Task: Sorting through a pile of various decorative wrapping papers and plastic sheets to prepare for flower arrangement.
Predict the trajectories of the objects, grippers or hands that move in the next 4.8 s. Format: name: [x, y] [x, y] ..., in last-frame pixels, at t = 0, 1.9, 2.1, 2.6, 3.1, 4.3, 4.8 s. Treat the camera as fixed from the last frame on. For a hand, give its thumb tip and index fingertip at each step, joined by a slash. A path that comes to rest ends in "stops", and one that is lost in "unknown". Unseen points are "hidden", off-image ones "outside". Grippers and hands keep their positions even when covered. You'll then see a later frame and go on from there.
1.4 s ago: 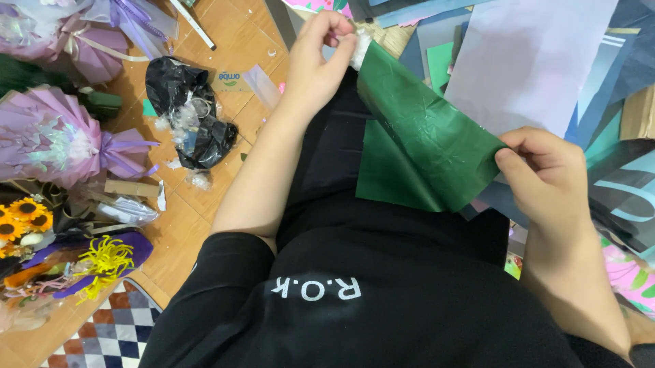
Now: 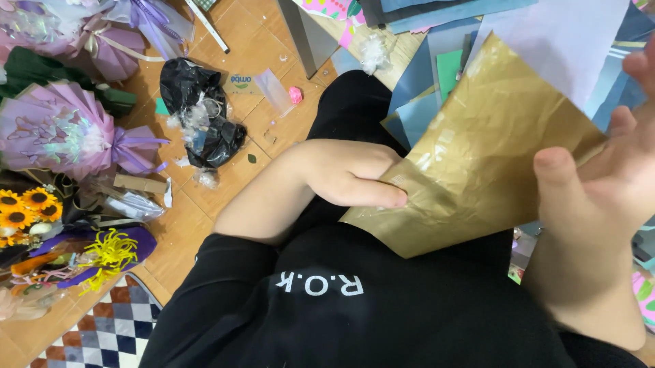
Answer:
green and gold foil wrapping sheet: [476, 158] [505, 217] [436, 187] [361, 176] [358, 136] outside outside
left hand: [406, 198]/[371, 195] [342, 128]/[433, 108] [334, 84]/[437, 72] [339, 40]/[431, 67] outside outside outside
right hand: [544, 154]/[640, 58] [563, 320]/[582, 292] [459, 299]/[437, 303] [542, 53]/[516, 35] [529, 30]/[489, 34] outside outside

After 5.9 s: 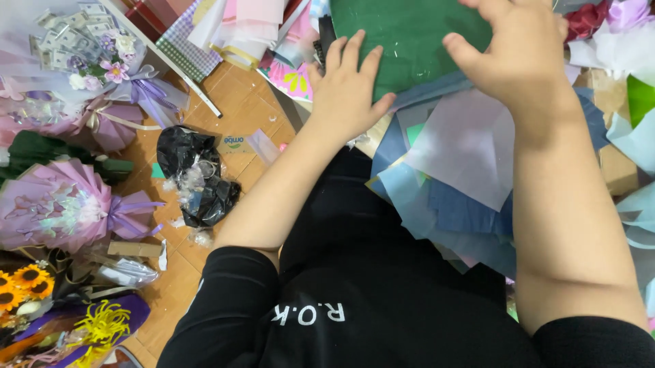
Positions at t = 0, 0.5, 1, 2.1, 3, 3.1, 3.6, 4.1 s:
green and gold foil wrapping sheet: [414, 36] [426, 100] stops
pale lavender wrapping paper strip: [476, 143] [494, 141] [547, 216] [516, 259] [484, 235] [487, 237] [480, 229] [471, 218]
left hand: [393, 100]/[377, 48] [428, 172]/[434, 171] [382, 168]/[391, 166] [336, 195]/[334, 177] [346, 206]/[335, 173] [348, 207]/[341, 184] [334, 188]/[330, 186] [324, 180]/[322, 170]
right hand: [453, 37]/[463, 1] [503, 155]/[489, 153] [515, 221]/[509, 218] [544, 203]/[541, 188] [558, 191]/[548, 152] [558, 191]/[544, 155] [556, 191]/[563, 188] [547, 193]/[559, 164]

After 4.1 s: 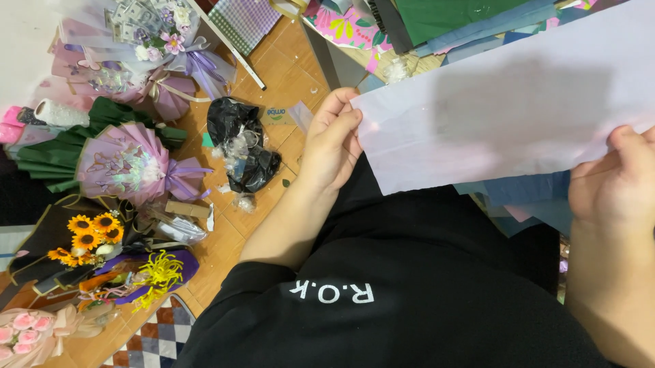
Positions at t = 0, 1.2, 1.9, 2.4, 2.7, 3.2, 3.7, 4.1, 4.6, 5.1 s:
pale lavender wrapping paper strip: [512, 110] [506, 117] [518, 126] [460, 100] [436, 121] [445, 113] [450, 105] [462, 111] [455, 109] [440, 111]
left hand: [360, 112]/[358, 102] [341, 112]/[402, 104] [409, 157]/[416, 148] [416, 147]/[420, 134] [427, 158]/[433, 154] [436, 170]/[444, 161] [442, 176]/[453, 159] [437, 171]/[446, 161] [432, 169]/[448, 158] [438, 173]/[437, 176]
right hand: [611, 133]/[629, 98] [603, 133]/[619, 86] [613, 118]/[624, 84] [515, 155]/[524, 147] [461, 164]/[464, 172] [458, 153]/[463, 169] [467, 150]/[469, 171] [471, 158]/[471, 172] [450, 163]/[457, 172] [450, 163]/[457, 176]

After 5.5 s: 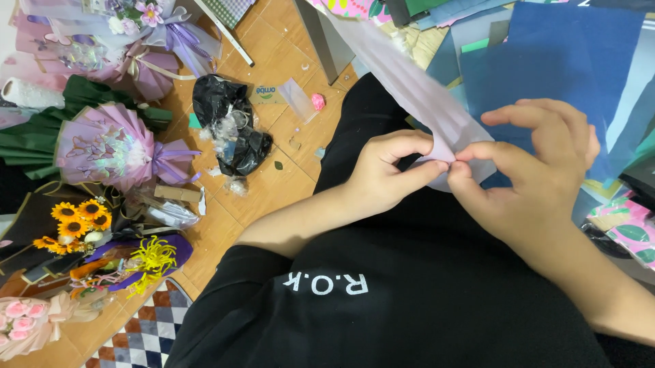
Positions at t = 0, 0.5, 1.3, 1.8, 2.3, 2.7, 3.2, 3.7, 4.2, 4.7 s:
pale lavender wrapping paper strip: [420, 97] [408, 101] [397, 103] [402, 99] [402, 104] [418, 107] [414, 105] [410, 112] [442, 113] [442, 89]
left hand: [446, 164]/[446, 162] [445, 165]/[442, 161] [448, 166]/[446, 159] [450, 167]/[447, 161] [447, 171]/[446, 168] [446, 171]/[433, 173] [449, 175]/[446, 167] [451, 175]/[453, 170] [433, 162]/[434, 160] [439, 168]/[441, 163]
right hand: [465, 149]/[464, 161] [467, 152]/[461, 161] [466, 149]/[465, 164] [465, 154]/[464, 167] [467, 157]/[465, 173] [474, 161]/[466, 170] [474, 156]/[477, 178] [472, 169]/[470, 178] [507, 143]/[498, 155] [464, 151]/[461, 165]

